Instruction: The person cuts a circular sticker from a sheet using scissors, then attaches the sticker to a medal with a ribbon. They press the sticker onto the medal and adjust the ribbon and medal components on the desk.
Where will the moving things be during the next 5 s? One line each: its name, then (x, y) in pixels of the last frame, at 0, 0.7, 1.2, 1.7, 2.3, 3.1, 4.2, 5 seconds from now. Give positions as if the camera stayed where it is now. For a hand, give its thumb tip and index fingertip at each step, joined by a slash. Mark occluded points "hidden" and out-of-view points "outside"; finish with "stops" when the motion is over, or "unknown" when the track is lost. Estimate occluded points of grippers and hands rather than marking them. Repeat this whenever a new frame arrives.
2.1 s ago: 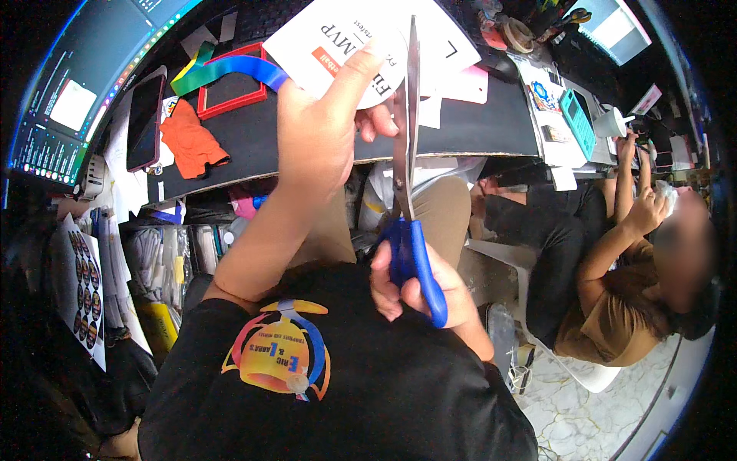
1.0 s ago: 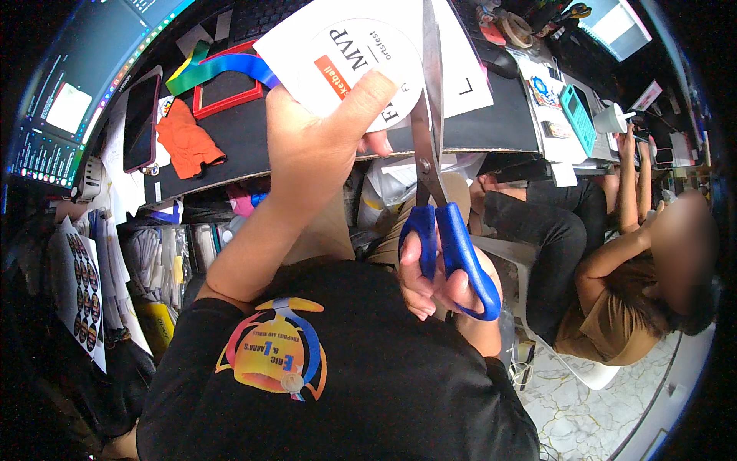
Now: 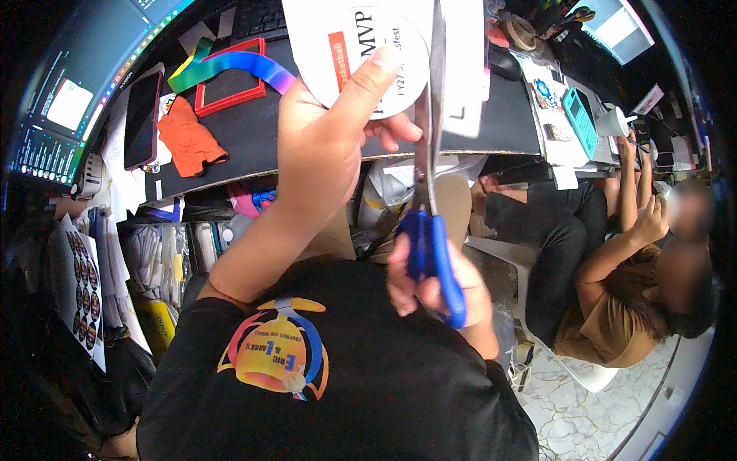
blue-handled scissors: (425, 182) (424, 168) (429, 174) (440, 182) (424, 184) (441, 178) (450, 191) (421, 166)
round Finals MVP sticker: (373, 62) (379, 70) (369, 68) (361, 70) (357, 65) (365, 87) (364, 93) (362, 86)
white sticker sheet offcut: (463, 69) (473, 76) (472, 65) (474, 60) (460, 68) (470, 105) (453, 99) (406, 129)
left hand: (383, 55)/(402, 63) (400, 79)/(403, 70) (394, 76)/(391, 69) (392, 79)/(389, 69) (378, 60)/(389, 55) (389, 87)/(393, 75) (382, 80)/(395, 82) (385, 78)/(388, 71)
right hand: (421, 297)/(393, 249) (445, 289)/(381, 242) (464, 292)/(401, 256) (476, 298)/(420, 266) (444, 290)/(401, 257) (478, 293)/(420, 260) (482, 297)/(441, 265) (462, 276)/(399, 248)

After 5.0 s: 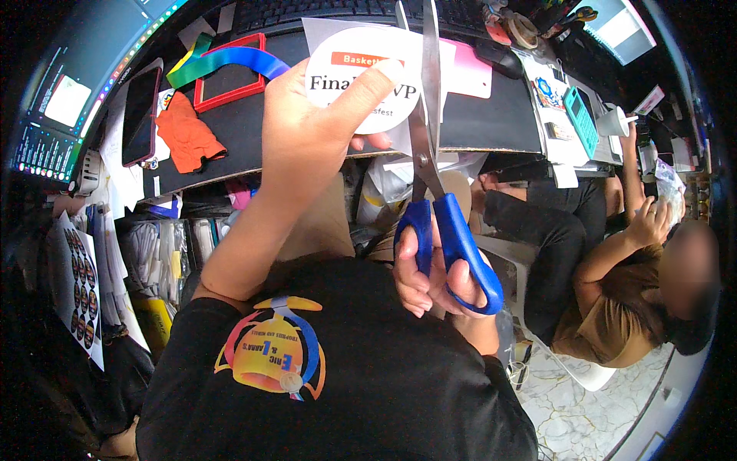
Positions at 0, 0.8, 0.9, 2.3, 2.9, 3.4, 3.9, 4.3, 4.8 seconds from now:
blue-handled scissors: (424, 163) (435, 180) (433, 183) (413, 169) (433, 163) (444, 168) (448, 166) (448, 162) (448, 157)
round Finals MVP sticker: (364, 81) (356, 86) (353, 85) (359, 83) (371, 82) (371, 79) (372, 75) (378, 72) (384, 80)
white sticker sheet offcut: (409, 124) (397, 146) (393, 145) (388, 37) (343, 33) (350, 24) (416, 75) (461, 121) (342, 35)
left hand: (388, 73)/(390, 66) (381, 81)/(383, 79) (376, 82)/(379, 80) (383, 83)/(393, 68) (398, 88)/(403, 69) (400, 89)/(406, 69) (399, 87)/(407, 68) (405, 82)/(411, 66) (399, 95)/(399, 35)
right hand: (464, 274)/(401, 245) (474, 287)/(426, 262) (471, 288)/(424, 263) (420, 265)/(389, 236) (470, 273)/(405, 238) (481, 277)/(423, 244) (488, 270)/(438, 239) (484, 264)/(435, 232) (492, 263)/(428, 223)

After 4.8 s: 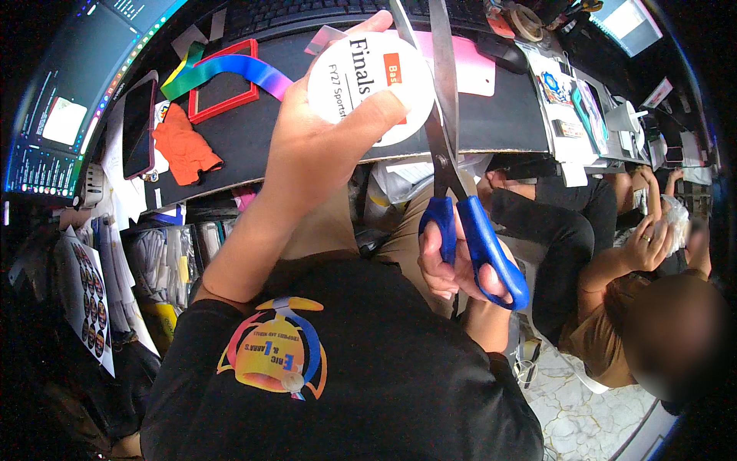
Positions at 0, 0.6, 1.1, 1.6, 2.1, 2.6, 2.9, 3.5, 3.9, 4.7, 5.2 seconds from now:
blue-handled scissors: (446, 165) (447, 168) (443, 117) (480, 90) stops
round Finals MVP sticker: (372, 88) (366, 87) (362, 52) (366, 37) (360, 55) (381, 66) (385, 69) (410, 172) (421, 227) (338, 63) (338, 63)
round pwc sticker: hidden hidden (360, 100) (360, 100) (360, 100) (360, 100) (360, 100) (360, 100) (360, 100) (359, 94) (326, 80)
white sticker sheet offcut: (324, 41) (311, 36) (315, 32) (407, 49) (401, 63) (418, 71) (441, 68) hidden hidden hidden hidden
white paper scrap with round cutout: (409, 107) (409, 107) (409, 107) (409, 107) (409, 109) (409, 108) (426, 124) hidden hidden hidden hidden
left hand: (388, 104)/(387, 37) (374, 91)/(369, 30) (387, 62)/(387, 50) (374, 32)/(390, 29) (362, 52)/(374, 62) (387, 63)/(386, 77) (394, 59)/(391, 71) (407, 227)/(395, 223) (406, 233)/(400, 226) (325, 128)/(316, 100) (348, 167)/(336, 88)
right hand: (488, 281)/(424, 236) (479, 285)/(430, 241) (475, 175)/(437, 182) (490, 132)/(503, 116) (390, 124)/(436, 74) (415, 95)/(439, 72) (437, 85)/(449, 83) (454, 160)/(456, 159) (430, 179)/(437, 171) (365, 114)/(382, 77) (388, 94)/(394, 88)

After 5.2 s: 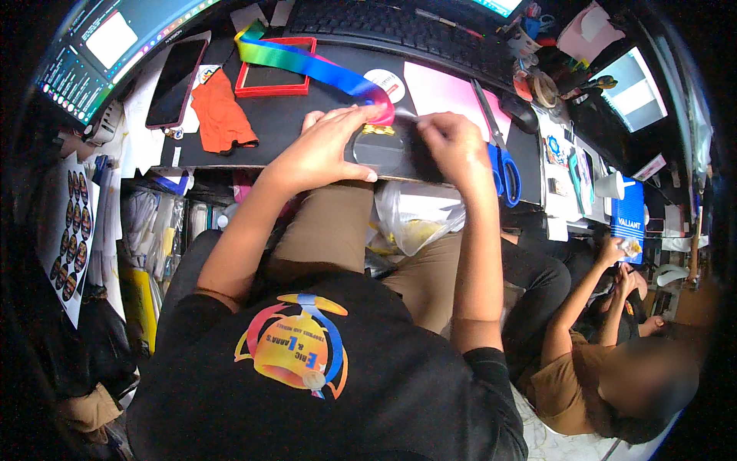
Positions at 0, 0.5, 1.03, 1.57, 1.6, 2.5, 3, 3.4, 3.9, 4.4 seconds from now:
round pwc sticker: (381, 98) (357, 73) (380, 150) (437, 213) (437, 210) (457, 211) (448, 202) (444, 198) (435, 195) (404, 198)
left hand: (371, 180)/(379, 107) (361, 156)/(356, 100) (382, 145)/(388, 126) (440, 208)/(452, 186) (441, 205)/(452, 185) (436, 217)/(449, 191) (437, 210)/(444, 177) (433, 208)/(440, 175) (426, 194)/(429, 153) (402, 193)/(399, 192)
right hand: (421, 125)/(425, 121) (364, 93)/(349, 91) (413, 181)/(414, 147) (423, 226)/(429, 225) (423, 227)/(433, 226) (458, 221)/(479, 194) (447, 205)/(468, 183) (446, 203)/(460, 181) (430, 204)/(454, 190) (412, 195)/(413, 191)

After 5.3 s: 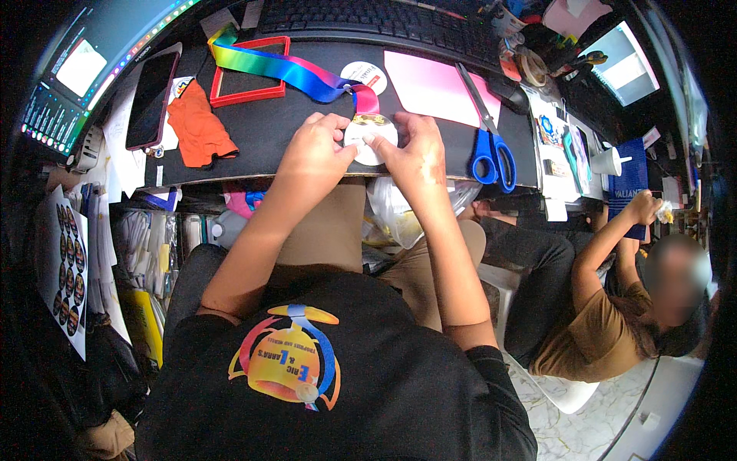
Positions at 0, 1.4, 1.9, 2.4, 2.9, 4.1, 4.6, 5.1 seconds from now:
round pwc sticker: (371, 141) (384, 132) (384, 133) (384, 130) (384, 127) (429, 136) (430, 142) (433, 149)
clear medal with rainbow ribbon: (371, 138) (386, 128) (386, 128) (386, 125) (385, 123) (432, 128) (433, 133) (437, 139)
left hand: (351, 149)/(346, 125) (360, 116)/(367, 105) (359, 118)/(367, 103) (358, 113)/(367, 99) (358, 108)/(365, 97) (382, 102)/(396, 76) (381, 112)/(403, 80) (383, 120)/(400, 82)
right hand: (373, 136)/(393, 129) (412, 130)/(409, 121) (413, 127)/(410, 121) (414, 126)/(410, 118) (415, 123)/(409, 115) (478, 142)/(470, 122) (479, 145)/(477, 124) (481, 155)/(484, 129)

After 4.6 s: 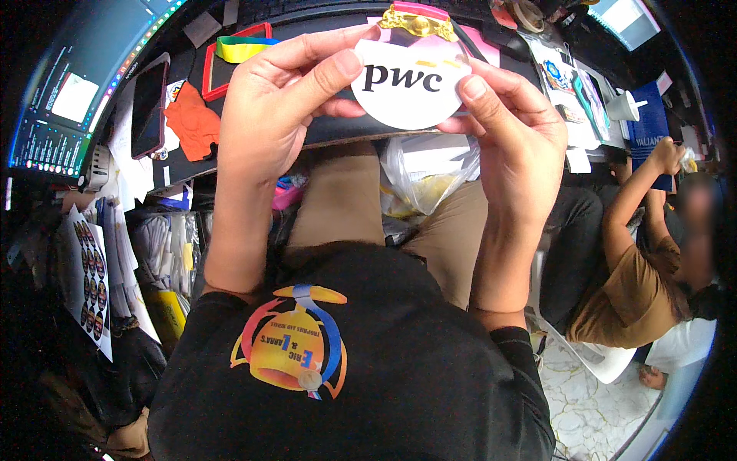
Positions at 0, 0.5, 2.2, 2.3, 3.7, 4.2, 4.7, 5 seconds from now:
round pwc sticker: (409, 83) (410, 88) (412, 90) (412, 89) (389, 74) stops
clear medal with rainbow ribbon: (410, 73) (412, 76) (414, 77) (415, 77) (390, 69) stops
left hand: (346, 61)/(367, 28) (346, 66)/(362, 30) (347, 66)/(365, 29) (348, 66)/(365, 30) (362, 59)/(368, 52) stops
right hand: (464, 78)/(460, 59) (466, 86)/(465, 60) (470, 85)/(466, 60) (469, 84)/(466, 60) (416, 69)/(413, 62) (416, 68)/(412, 62) stops

